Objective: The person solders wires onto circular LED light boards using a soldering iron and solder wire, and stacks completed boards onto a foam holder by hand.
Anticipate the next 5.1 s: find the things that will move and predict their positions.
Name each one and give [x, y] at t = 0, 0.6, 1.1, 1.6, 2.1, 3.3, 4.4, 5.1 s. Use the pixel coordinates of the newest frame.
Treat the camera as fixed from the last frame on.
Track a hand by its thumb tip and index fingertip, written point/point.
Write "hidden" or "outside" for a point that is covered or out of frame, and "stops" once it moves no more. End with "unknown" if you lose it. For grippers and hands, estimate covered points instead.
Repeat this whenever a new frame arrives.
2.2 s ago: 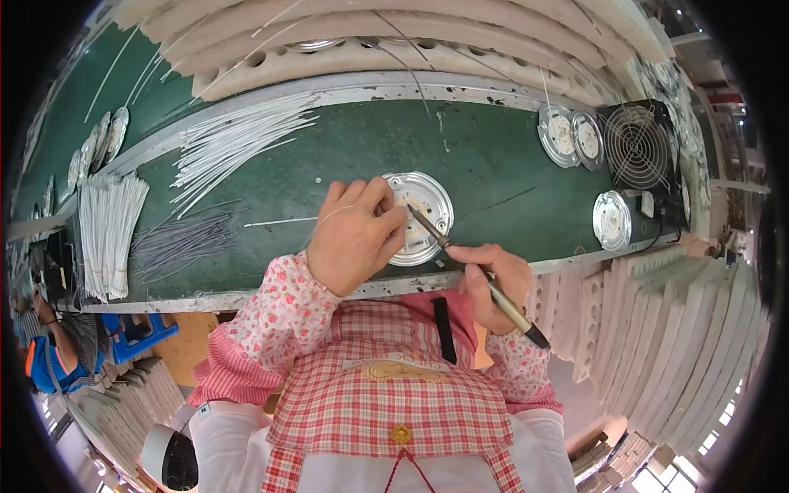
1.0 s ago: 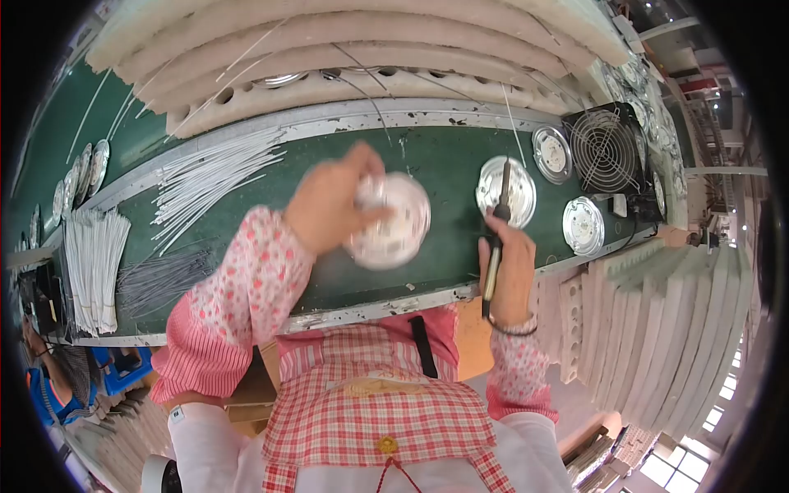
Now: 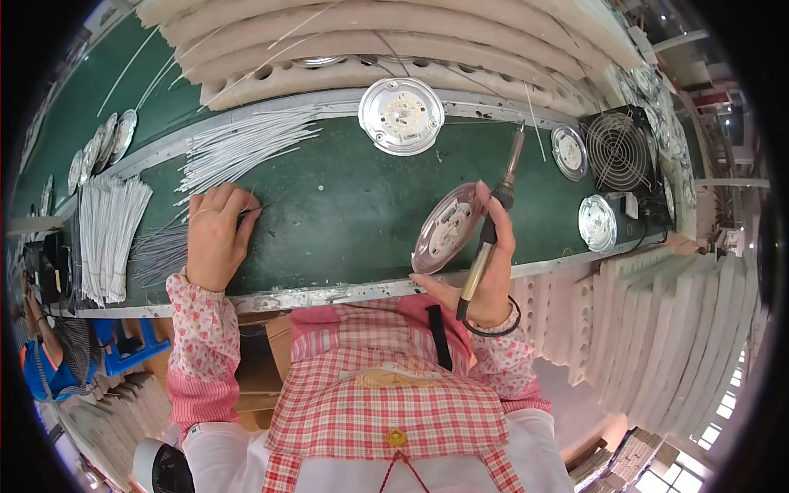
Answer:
soldering iron: [491, 228] [516, 227] [560, 181] [512, 212] [457, 210] [427, 214] [459, 258] [466, 258]
thin solder wire: [207, 211] [283, 195] [283, 202] [278, 208] [324, 207] [300, 211] [319, 216] [308, 244]
round LED board: [448, 228] [483, 223] [578, 224] stops
round LED board: [568, 153] [568, 153] [574, 146] [487, 211] [423, 223] [392, 219] [378, 214] [378, 221]
gray lead wire: [253, 211] [352, 203] [346, 213] [344, 216] [275, 216] [263, 235] [270, 228] hidden
left hand: [249, 213]/[250, 198] [346, 211]/[346, 203] [344, 217]/[343, 212] [341, 222]/[344, 213] [402, 232]/[408, 220] [389, 235]/[372, 223] [363, 229]/[360, 218] [345, 245]/[373, 214]
right hand: [416, 275]/[489, 198] [457, 255]/[519, 193] [545, 184]/[572, 152] [468, 248]/[514, 175] [419, 300]/[450, 176] [357, 260]/[419, 184] [443, 248]/[432, 238] [452, 248]/[440, 236]

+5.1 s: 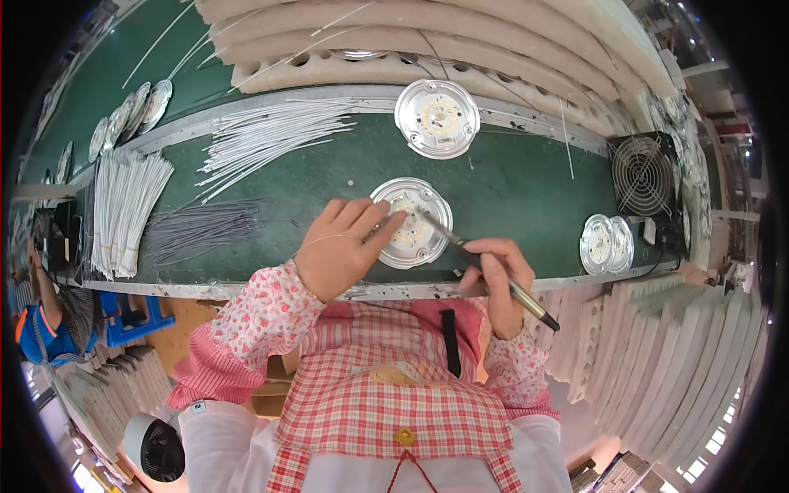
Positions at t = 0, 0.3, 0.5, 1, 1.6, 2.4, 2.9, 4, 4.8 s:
soldering iron: [491, 269] [446, 227] [459, 278] [504, 250] [501, 255] [477, 219] [461, 230] [489, 273] [473, 254]
thin solder wire: [333, 238] [293, 163] [271, 119] [339, 189] [368, 235] [349, 209] [339, 195] [368, 200] [343, 240]
round LED board: [409, 223] [406, 223] [425, 268] [460, 225] [461, 229] [431, 228] [418, 226] stops
gray lead wire: hidden hidden hidden [346, 152] [365, 166] [383, 144] hidden [427, 170] [427, 170]
white lead wire: hidden hidden [311, 124] [298, 228] [329, 247] [394, 224] [293, 252] [293, 224] [293, 224]
left hand: [370, 242]/[403, 215] [369, 216]/[383, 191] [321, 130]/[315, 122] [412, 214]/[410, 205] [439, 243]/[450, 236] [412, 229]/[415, 219] [413, 216]/[394, 197] [403, 221]/[406, 208] [372, 247]/[409, 220]
right hand: [478, 258]/[467, 243] [392, 271]/[434, 203] [421, 309]/[447, 260] [475, 243]/[495, 219] [470, 250]/[492, 224] [418, 282]/[468, 174] [409, 262]/[458, 193] [485, 266]/[466, 255] [425, 266]/[469, 217]

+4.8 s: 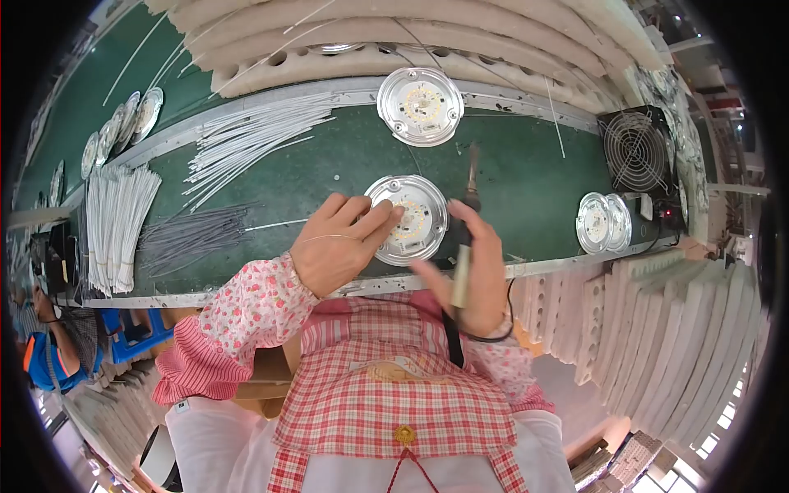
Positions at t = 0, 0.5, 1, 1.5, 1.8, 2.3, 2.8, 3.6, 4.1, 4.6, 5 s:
soldering iron: [466, 240] [529, 225] hidden hidden hidden hidden hidden hidden [653, 314] [637, 260] [642, 253]
thin solder wire: [333, 235] hidden hidden hidden hidden hidden hidden hidden hidden hidden [555, 229]
round LED board: [593, 223] [593, 223] [593, 223] [593, 223] [593, 223] [593, 223] [593, 223] [593, 223] [593, 223] [615, 236] [609, 227]
round LED board: [406, 219] [477, 217] hidden hidden hidden hidden hidden hidden hidden hidden hidden
round LED board: [619, 222] [619, 222] [619, 222] [619, 222] [619, 222] [619, 222] [619, 222] [619, 222] [619, 222] [619, 222] [607, 212]
round LED board: hidden hidden hidden hidden hidden hidden hidden hidden [67, 92] [429, 125] [429, 125]
stack of round LED boards: hidden hidden hidden hidden [124, 118] [99, 133] [105, 124] [79, 140] [91, 138] [469, 188] [474, 183]
white lead wire: [277, 224] [367, 248] hidden hidden hidden hidden hidden hidden hidden hidden hidden
left hand: [363, 241]/[399, 210] [422, 117]/[405, 90] unknown
right hand: [418, 256]/[459, 202] [451, 276]/[529, 184] unknown

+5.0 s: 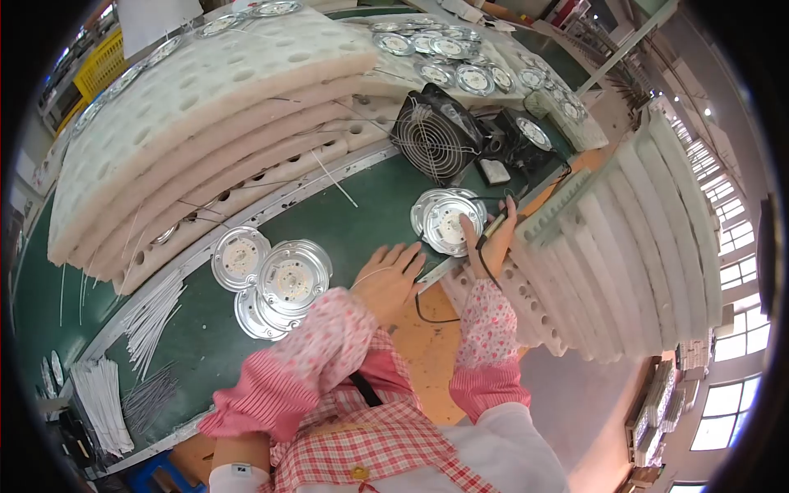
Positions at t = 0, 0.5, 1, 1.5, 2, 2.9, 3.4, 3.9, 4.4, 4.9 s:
soldering iron: [498, 221] [512, 231] [581, 132] [595, 120] [592, 130] [524, 254] [317, 372] [310, 287] [262, 331] [255, 317]
thin solder wire: [380, 270] [377, 215] hidden hidden hidden hidden [242, 410] [240, 350] [136, 386] [136, 370]
round LED board: [450, 224] [473, 243] [534, 120] [578, 111] [573, 119] hidden hidden hidden hidden hidden
round LED board: [436, 214] [454, 238] [515, 104] hidden hidden hidden hidden hidden hidden hidden
round LED board: [240, 258] [240, 258] [240, 258] [240, 258] [240, 258] [240, 258] [240, 258] [243, 257] [266, 258] [266, 258]
stack of round LED boards: [291, 280] [291, 280] [291, 280] [291, 280] [291, 280] [291, 280] [291, 280] [301, 270] [336, 267] [336, 267]
round LED board: [259, 313] [259, 313] [259, 313] [259, 313] [259, 313] [259, 313] [259, 313] [259, 313] [256, 329] [252, 331]
left hand: [410, 285]/[421, 254] [399, 229]/[406, 213] [404, 261]/[408, 258] [388, 262]/[393, 262] [413, 222]/[416, 225] [333, 367]/[325, 361] [284, 415]/[274, 414] [276, 346]/[251, 316] [155, 369]/[152, 367] [157, 359]/[150, 351]
right hand: [464, 216]/[508, 198] [482, 239]/[514, 206] [550, 124]/[579, 105] [587, 112]/[606, 118] [576, 128]/[595, 125] [507, 236]/[510, 222] [320, 394]/[310, 393] [296, 305]/[284, 259] [260, 356]/[233, 316] [260, 368]/[232, 312]

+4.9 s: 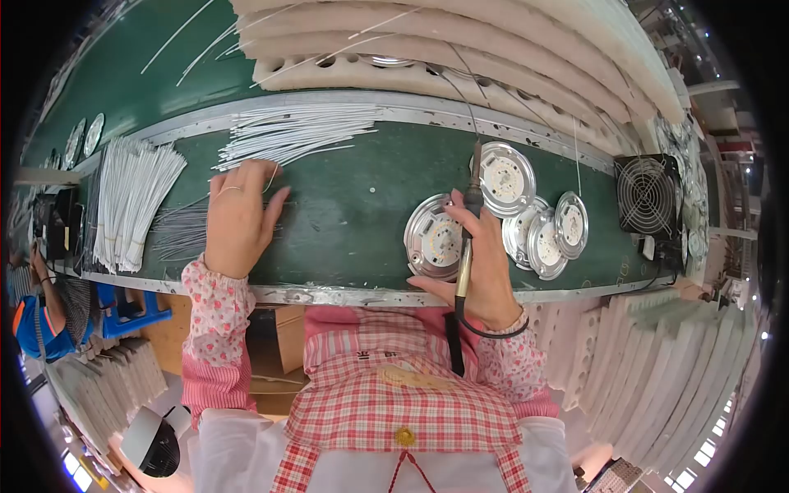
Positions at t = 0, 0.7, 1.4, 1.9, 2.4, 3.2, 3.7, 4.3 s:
soldering iron: [470, 230] [487, 248] [482, 250] [465, 248] [500, 284] [504, 269] [500, 279] [457, 236]
thin solder wire: [229, 189] [272, 182] [344, 223] [354, 220] [342, 220] [369, 217] [350, 241] [351, 234]
round LED board: [438, 237] [449, 253] [451, 250] [429, 249] [428, 241] stops
gray lead wire: [271, 197] [306, 202] [410, 248] [308, 255] [294, 254] [302, 249] [298, 250] hidden
left hand: [273, 191]/[272, 176] [328, 197]/[327, 188] [429, 250]/[434, 238] [435, 248]/[412, 238] [398, 233]/[392, 235] [417, 249]/[411, 246] [394, 253]/[424, 229] [396, 255]/[419, 231]
right hand: [419, 280]/[451, 208] [427, 306]/[472, 217] [444, 291]/[459, 206] [398, 277]/[457, 219] [487, 279]/[482, 262] [502, 263]/[484, 258] [499, 272]/[481, 265] [410, 285]/[450, 206]

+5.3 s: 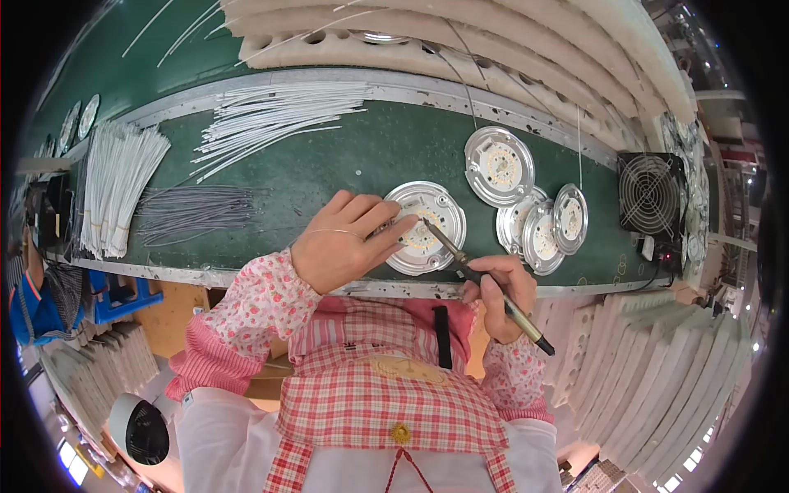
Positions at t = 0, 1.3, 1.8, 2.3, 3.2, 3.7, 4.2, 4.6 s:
soldering iron: [487, 285] [501, 273] [464, 259] [481, 245] [486, 252] [468, 197] [456, 227] [479, 284]
thin solder wire: [330, 230] [334, 234] [272, 101] [219, 127] [352, 224] [334, 203] [340, 200] [344, 198]
round LED board: [422, 227] [420, 228] [388, 219] [426, 208] [451, 223] [428, 217] [409, 221] [411, 222]
gray lead wire: hidden hidden hidden hidden [352, 160] [393, 133] [438, 125] [471, 121]
white lead wire: hidden hidden [322, 107] [255, 150] [314, 240] [302, 240] [278, 218] [285, 218]
left hand: [391, 247]/[415, 217] [379, 247]/[414, 222] [330, 118]/[324, 104] [306, 125]/[319, 103] [424, 235]/[439, 224] [408, 221]/[409, 210] [409, 206]/[392, 171] [391, 225]/[391, 209]
right hand: [485, 278]/[475, 263] [492, 267]/[482, 250] [416, 282]/[451, 234] [444, 238]/[458, 208] [450, 251]/[474, 224] [400, 274]/[457, 164] [408, 253]/[451, 192] [471, 278]/[462, 255]

